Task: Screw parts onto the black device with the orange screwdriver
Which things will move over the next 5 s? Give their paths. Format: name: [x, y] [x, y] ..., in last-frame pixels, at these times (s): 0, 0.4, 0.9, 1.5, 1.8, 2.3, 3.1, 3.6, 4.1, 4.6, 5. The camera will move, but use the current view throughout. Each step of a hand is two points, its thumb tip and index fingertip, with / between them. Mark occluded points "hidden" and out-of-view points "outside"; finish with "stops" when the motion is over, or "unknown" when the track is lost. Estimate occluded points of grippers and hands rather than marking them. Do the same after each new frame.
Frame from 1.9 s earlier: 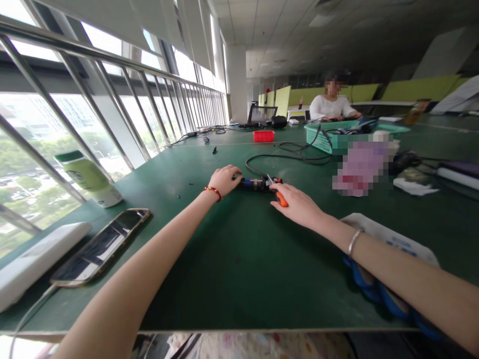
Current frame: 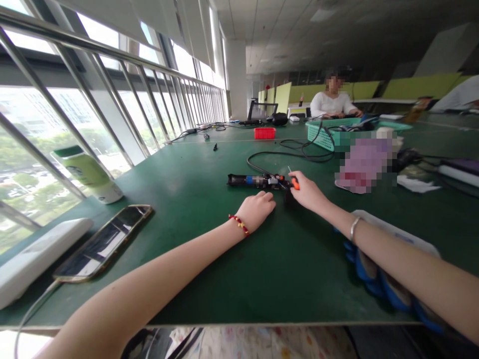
black corded device: [257, 182] [251, 182] [250, 183] [250, 184] [250, 184] [250, 183] [246, 186] stops
orange screwdriver: [294, 182] [286, 187] [281, 192] [280, 193] [281, 194] [281, 195] [276, 203] stops
left hand: [268, 207]/[270, 209] [270, 203]/[270, 205] [253, 182]/[255, 183] [256, 181]/[258, 184] [256, 189]/[255, 188] [249, 197]/[250, 199] [255, 190]/[258, 189] [258, 193]/[258, 194] stops
right hand: [293, 188]/[288, 175] [284, 194]/[278, 182] [279, 199]/[271, 190] [279, 200]/[271, 192] [279, 201]/[271, 192] [279, 201]/[271, 192] [273, 209]/[266, 202] stops

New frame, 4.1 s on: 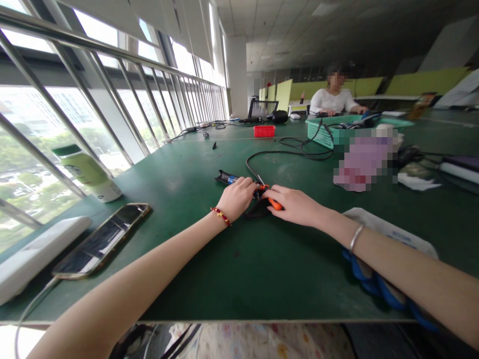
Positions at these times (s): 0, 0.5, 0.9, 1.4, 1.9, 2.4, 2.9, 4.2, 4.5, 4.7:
orange screwdriver: [272, 201] [272, 202] [272, 202] [272, 202] [272, 202] [284, 183] [295, 178] [293, 169] stops
left hand: [254, 191]/[255, 192] [256, 192]/[257, 193] [254, 191]/[257, 193] [253, 189]/[255, 190] [254, 192]/[258, 194] [247, 191]/[248, 178] [252, 196]/[245, 185] [255, 195]/[250, 183] stops
right hand: [270, 208]/[264, 201] [270, 208]/[264, 201] [270, 208]/[264, 201] [270, 208]/[264, 201] [270, 208]/[264, 200] [274, 187]/[269, 183] [288, 172]/[291, 179] [289, 174]/[297, 159] [290, 171]/[291, 167] [292, 176]/[294, 159]

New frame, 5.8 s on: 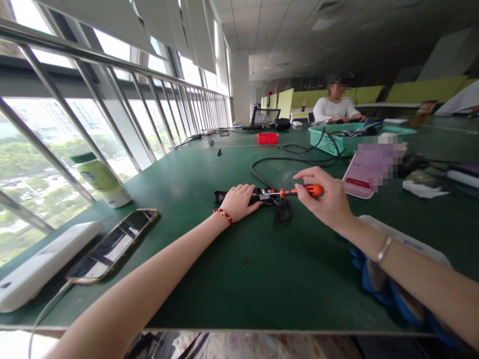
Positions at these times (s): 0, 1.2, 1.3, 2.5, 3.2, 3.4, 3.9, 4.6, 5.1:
right hand: [297, 189]/[297, 182] [295, 191]/[295, 179] [296, 191]/[296, 173] [294, 193]/[295, 173] [291, 195]/[290, 182] [290, 197]/[290, 182] [289, 197]/[289, 190] stops

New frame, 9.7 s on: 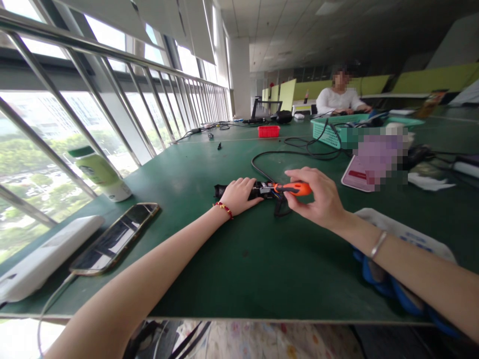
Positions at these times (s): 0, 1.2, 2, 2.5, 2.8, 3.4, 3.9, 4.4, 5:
orange screwdriver: [293, 188] [294, 194] [293, 195] [292, 199] [292, 189] [295, 186] [297, 189] [296, 188] [297, 193]
right hand: [286, 194]/[284, 175] [286, 195]/[282, 179] [285, 198]/[281, 184] [281, 201]/[278, 192] [286, 195]/[285, 176] [288, 192]/[289, 171] [288, 192]/[287, 175] [288, 192]/[288, 175] [287, 193]/[284, 186]

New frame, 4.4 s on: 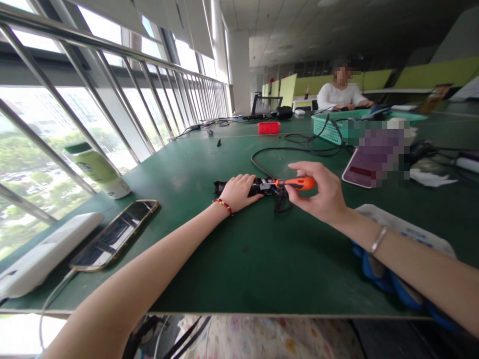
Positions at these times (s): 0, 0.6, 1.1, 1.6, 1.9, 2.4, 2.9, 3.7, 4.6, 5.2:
black corded device: [251, 187] [250, 188] [234, 181] [185, 169] [169, 174] [163, 173] [240, 175] [256, 191] stops
orange screwdriver: [296, 183] [297, 189] [373, 133] [376, 169] [356, 177] [324, 188] [320, 190] [318, 190] [293, 190] [289, 187]
left hand: [263, 195]/[257, 179] [262, 195]/[257, 180] [245, 192]/[232, 185] [199, 175]/[184, 174] [185, 173]/[172, 165] [169, 168]/[167, 159] [245, 182]/[244, 168] [187, 183]/[197, 175] [210, 182]/[214, 186] [216, 185]/[220, 189]
right hand: [289, 188]/[289, 170] [287, 189]/[284, 182] [362, 131]/[366, 115] [371, 176]/[379, 150] unknown

